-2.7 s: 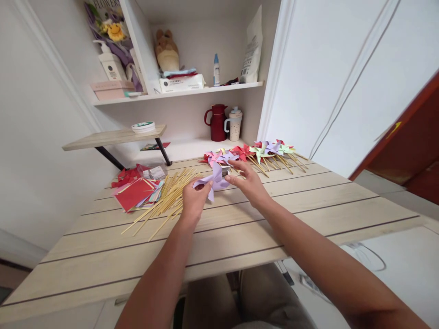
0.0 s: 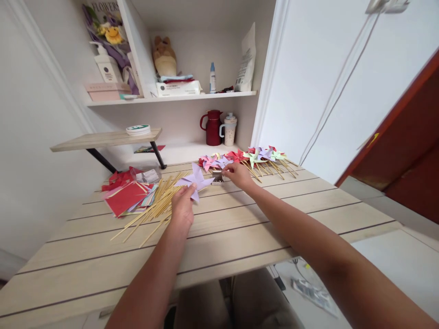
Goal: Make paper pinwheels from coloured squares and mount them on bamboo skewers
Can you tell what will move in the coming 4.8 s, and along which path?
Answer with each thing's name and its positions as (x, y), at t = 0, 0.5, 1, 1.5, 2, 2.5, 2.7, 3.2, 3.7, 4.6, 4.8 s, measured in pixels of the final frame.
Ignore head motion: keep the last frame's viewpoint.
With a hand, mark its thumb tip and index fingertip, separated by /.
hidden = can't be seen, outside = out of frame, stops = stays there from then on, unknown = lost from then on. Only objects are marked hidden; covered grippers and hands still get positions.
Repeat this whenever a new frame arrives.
right hand: (223, 173)/(223, 174) (219, 178)/(220, 179) (221, 177)/(221, 179) (221, 176)/(221, 180) (220, 179)/(217, 180) (222, 177)/(219, 179) (223, 174)/(221, 176) (222, 196)/(220, 198) (223, 198)/(219, 198) (219, 200)/(218, 198) (219, 200)/(218, 197)

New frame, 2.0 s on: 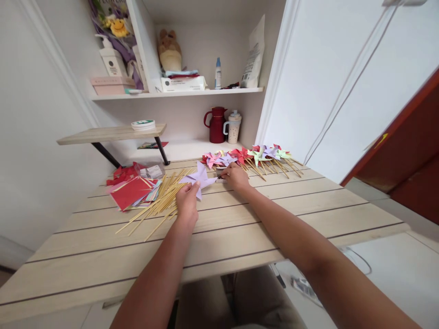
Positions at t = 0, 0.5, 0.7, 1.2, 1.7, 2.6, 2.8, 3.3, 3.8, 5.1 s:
lavender paper pinwheel: (200, 179) (200, 180) (199, 180) (200, 180) (201, 180) (203, 180) (203, 180) (203, 181) (204, 181) (217, 179)
left hand: (201, 181)/(196, 188) (202, 181)/(197, 189) (202, 181)/(197, 189) (203, 182)/(198, 189) (203, 183)/(198, 190) (205, 182)/(200, 189) (205, 182)/(200, 190) (205, 182)/(201, 190) (205, 182)/(201, 189) (215, 184)/(213, 189)
right hand: (223, 176)/(220, 177) (225, 174)/(222, 176) (227, 171)/(225, 173) (225, 193)/(224, 195) (226, 195)/(223, 195) (222, 197)/(221, 194) (222, 197)/(221, 194) (223, 195)/(223, 197) (225, 195)/(224, 197) (220, 184)/(220, 186)

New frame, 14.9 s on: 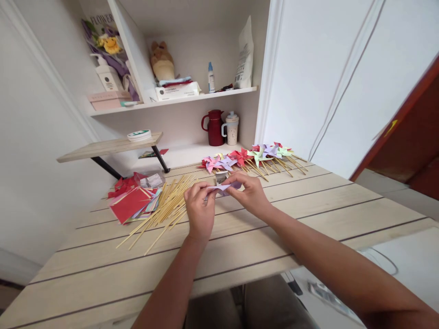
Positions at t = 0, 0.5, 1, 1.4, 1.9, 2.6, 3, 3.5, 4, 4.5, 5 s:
left hand: (215, 189)/(217, 191) (214, 194)/(219, 196) (215, 196)/(223, 195) (214, 194)/(222, 196) (213, 187)/(216, 188) (214, 189)/(217, 188) (214, 189)/(215, 190) (213, 189)/(217, 189) (213, 187)/(205, 175) (218, 189)/(214, 180) (215, 192)/(220, 189)

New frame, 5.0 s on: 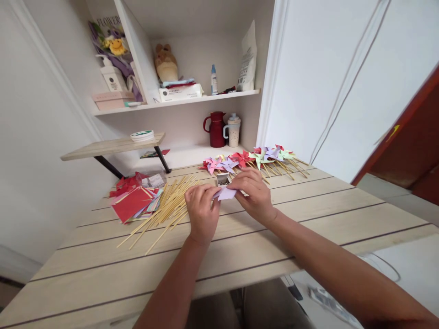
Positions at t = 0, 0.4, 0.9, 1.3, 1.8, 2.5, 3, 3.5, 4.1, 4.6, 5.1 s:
lavender paper pinwheel: (225, 193) (226, 193) (229, 195) (226, 198) (234, 181) (237, 176) (236, 178) (235, 179) (241, 171) (245, 166) (239, 168)
bamboo skewer: hidden hidden hidden hidden hidden hidden hidden hidden (187, 190) (226, 205) (231, 204)
left hand: (217, 193)/(222, 190) (218, 194)/(223, 193) (221, 197)/(228, 194) (216, 196)/(224, 193) (188, 188)/(191, 178) (189, 198)/(191, 199) (190, 201)/(190, 203) (182, 200)/(183, 200) (186, 192)/(190, 194) (225, 208)/(225, 210) (235, 204)/(240, 204)
right hand: (233, 187)/(226, 191) (231, 187)/(227, 191) (234, 187)/(225, 190) (231, 191)/(225, 194) (239, 177)/(237, 178) (240, 175)/(240, 176) (238, 178)/(238, 178) (238, 178)/(238, 179) (240, 173)/(242, 171) (245, 167)/(247, 171) (239, 170)/(241, 172)

